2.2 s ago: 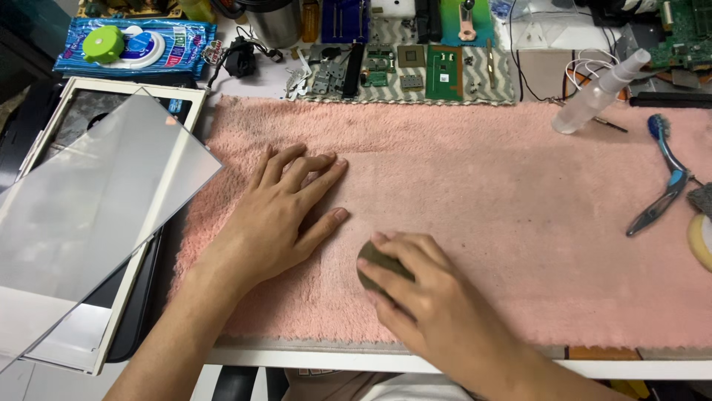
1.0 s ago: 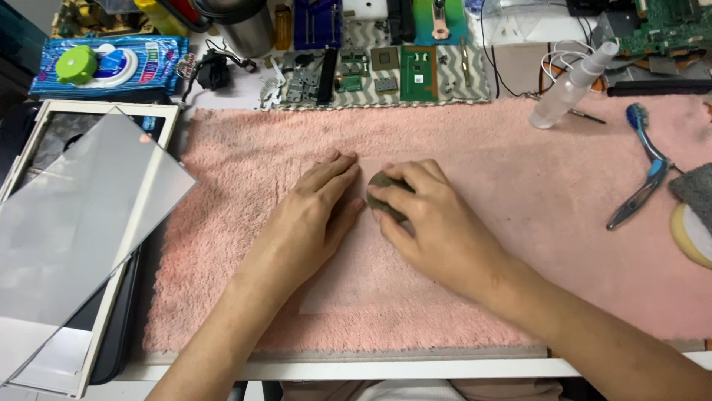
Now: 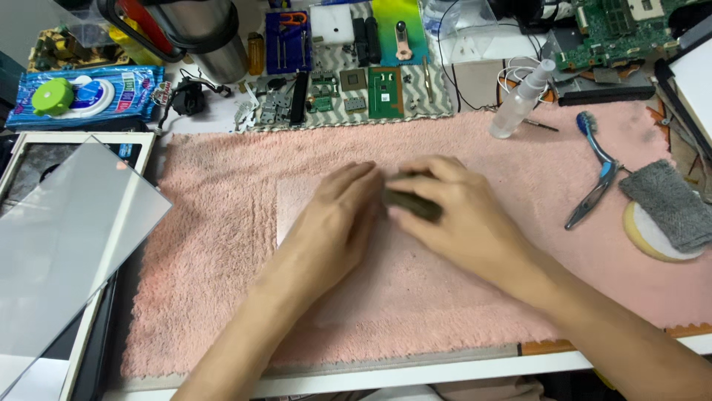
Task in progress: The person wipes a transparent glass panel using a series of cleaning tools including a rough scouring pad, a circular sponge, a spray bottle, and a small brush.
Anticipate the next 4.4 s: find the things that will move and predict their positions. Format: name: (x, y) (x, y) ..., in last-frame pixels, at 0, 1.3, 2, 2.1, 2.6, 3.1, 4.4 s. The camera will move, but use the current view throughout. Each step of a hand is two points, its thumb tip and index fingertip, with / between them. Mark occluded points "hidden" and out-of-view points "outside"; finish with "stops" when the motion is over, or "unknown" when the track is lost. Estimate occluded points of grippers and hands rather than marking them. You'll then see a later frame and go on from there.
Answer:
round olive scouring pad: (414, 197) (448, 259) (460, 263) (467, 291) (491, 174) (525, 266) (554, 153)
left hand: (374, 208)/(385, 171) (366, 209)/(391, 182) (394, 224)/(393, 185) (395, 224)/(392, 186) (393, 226)/(392, 185) (393, 225)/(391, 187) (273, 242)/(256, 206)
right hand: (393, 213)/(384, 180) (433, 278)/(422, 249) (442, 283)/(436, 251) (451, 315)/(445, 281) (473, 185)/(472, 159) (514, 298)/(499, 256) (651, 191)/(675, 157)

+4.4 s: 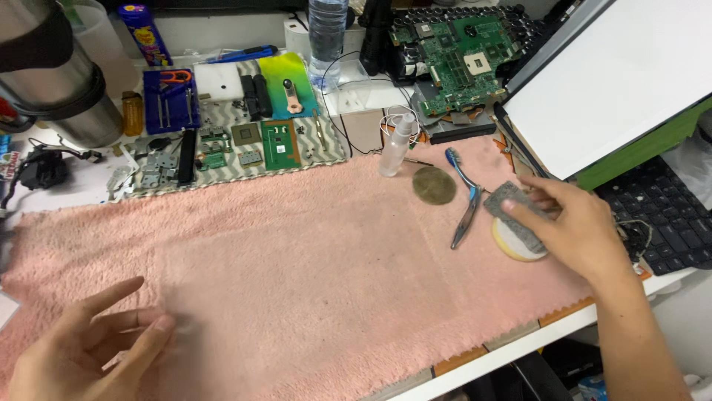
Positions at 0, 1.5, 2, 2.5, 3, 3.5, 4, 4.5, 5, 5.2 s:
gray folded cloth: (518, 213) (332, 247) (414, 212) (189, 335) (241, 310) (410, 217) (193, 380) (274, 321) (433, 235) (479, 207)
thin translucent panel: (311, 294) (283, 313) (257, 316) (282, 322) (279, 307) (276, 302) (277, 320) (278, 305) (293, 306) (285, 310)
left hand: (167, 321)/(142, 282) (165, 353)/(117, 332) (95, 358)/(32, 340) (144, 347)/(96, 323) (144, 349)/(90, 319) (139, 328)/(78, 315) (146, 352)/(50, 288) (142, 346)/(58, 288) (124, 348)/(65, 291) (69, 356)/(12, 294)
right hand: (508, 207)/(518, 178) (336, 232)/(340, 224) (408, 190)/(429, 181) (164, 306)/(176, 297) (236, 296)/(245, 308) (410, 202)/(406, 176) (178, 356)/(182, 348) (283, 305)/(277, 286) (426, 213)/(438, 214) (468, 179)/(472, 181)

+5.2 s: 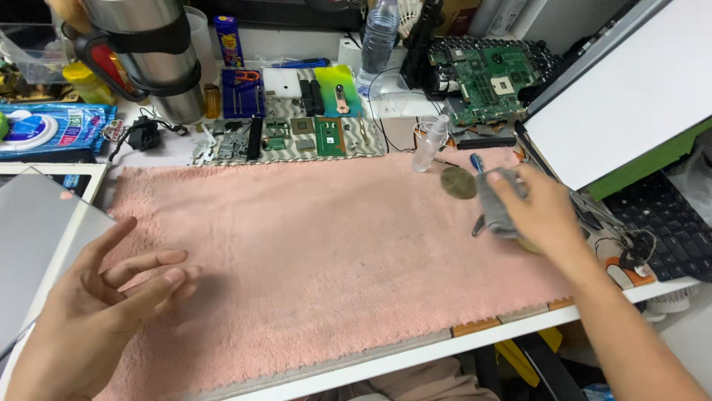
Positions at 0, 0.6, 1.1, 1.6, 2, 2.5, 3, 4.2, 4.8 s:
gray folded cloth: (501, 202) (517, 168) (521, 175) (521, 181) (508, 173) stops
round white and yellow sponge: (531, 243) (531, 243) (531, 243) (531, 243) (531, 243) (536, 222) (403, 245) (261, 225) (272, 227)
thin translucent panel: (339, 256) (374, 236) (384, 243) (385, 249) (380, 252) (362, 253) (355, 255) (356, 242) (360, 242)
left hand: (170, 271)/(129, 221) (194, 272)/(183, 241) (210, 273)/(201, 237) (216, 282)/(209, 241) (214, 287)/(208, 247) (194, 265)/(209, 249) (234, 264)/(231, 248) (256, 276)/(233, 208) (253, 283)/(231, 199)
right hand: (492, 177)/(495, 182) (523, 151)/(520, 155) (532, 159)/(532, 147) (529, 164)/(533, 166) (532, 166)/(535, 158) (516, 247)/(519, 206) (413, 283)/(395, 238) (272, 259)/(251, 241) (283, 260)/(258, 243)

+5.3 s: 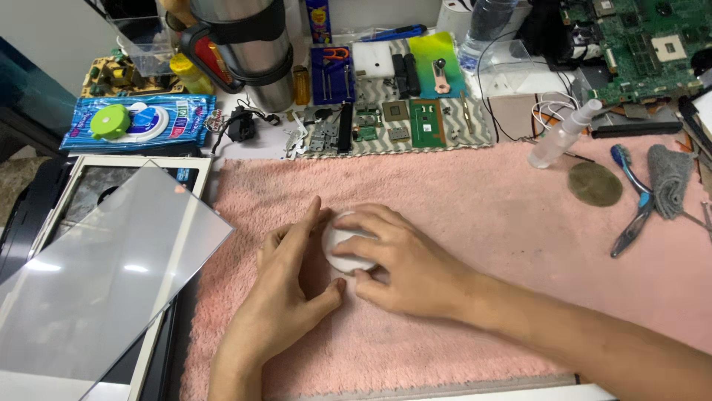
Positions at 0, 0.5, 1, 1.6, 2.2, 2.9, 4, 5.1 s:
round white and yellow sponge: (352, 243) (356, 233) (354, 242) (348, 236) (345, 250) (350, 275) (375, 337) (398, 355)
left hand: (337, 290)/(320, 200) (336, 287)/(319, 198) (336, 288)/(314, 200) (337, 287)/(316, 198) (338, 288)/(323, 202) (315, 254)/(343, 229) (340, 266)/(343, 228) (353, 270)/(348, 227)
right hand: (357, 271)/(334, 252) (359, 265)/(339, 244) (353, 274)/(334, 260) (354, 265)/(328, 245) (354, 281)/(334, 265) (366, 303)/(345, 292) (388, 365)/(368, 362) (430, 378)/(402, 365)

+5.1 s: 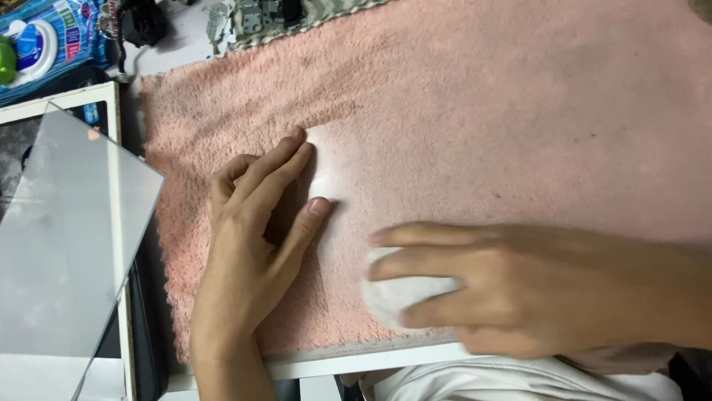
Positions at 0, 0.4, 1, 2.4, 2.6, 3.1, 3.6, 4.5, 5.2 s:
round white and yellow sponge: (409, 285) (413, 263) (377, 161) (460, 123) (423, 157) (463, 134) (463, 141) (513, 238) (559, 236)
left hand: (328, 206)/(312, 146) (323, 205)/(310, 145) (322, 205)/(299, 144) (314, 206)/(295, 147) (315, 205)/(294, 143) (318, 203)/(300, 145) (318, 204)/(300, 147) (322, 201)/(307, 141) (313, 199)/(294, 140)
right hand: (440, 332)/(404, 318) (435, 300)/(405, 286) (403, 205)/(367, 201) (483, 172)/(449, 158) (452, 194)/(421, 187) (485, 179)/(451, 173) (492, 192)/(452, 180) (532, 283)/(508, 275) (569, 264)/(556, 264)

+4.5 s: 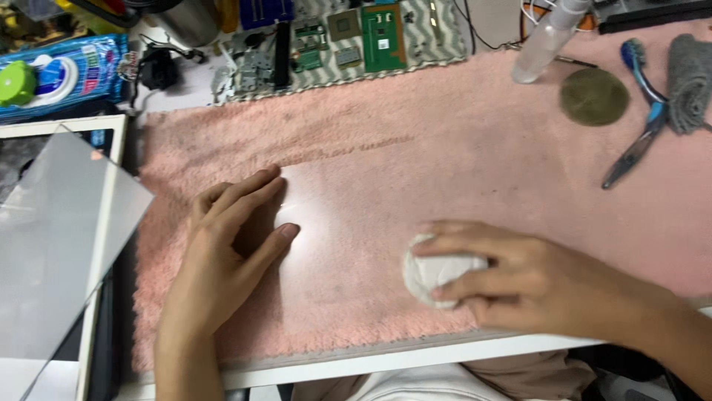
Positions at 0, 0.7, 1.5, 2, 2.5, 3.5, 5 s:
round white and yellow sponge: (443, 271) (475, 270) (457, 236) (438, 172) (427, 199) (505, 171) (462, 192)
left hand: (293, 231)/(286, 182) (285, 230)/(275, 180) (290, 236)/(278, 182) (293, 233)/(287, 193) (308, 248)/(289, 193) (306, 252)/(290, 195) (308, 244)/(288, 191)
right hand: (455, 308)/(438, 301) (483, 294)/(471, 292) (464, 263)/(445, 252) (438, 205)/(425, 193) (439, 221)/(426, 213) (514, 205)/(502, 195) (469, 227)/(446, 200)

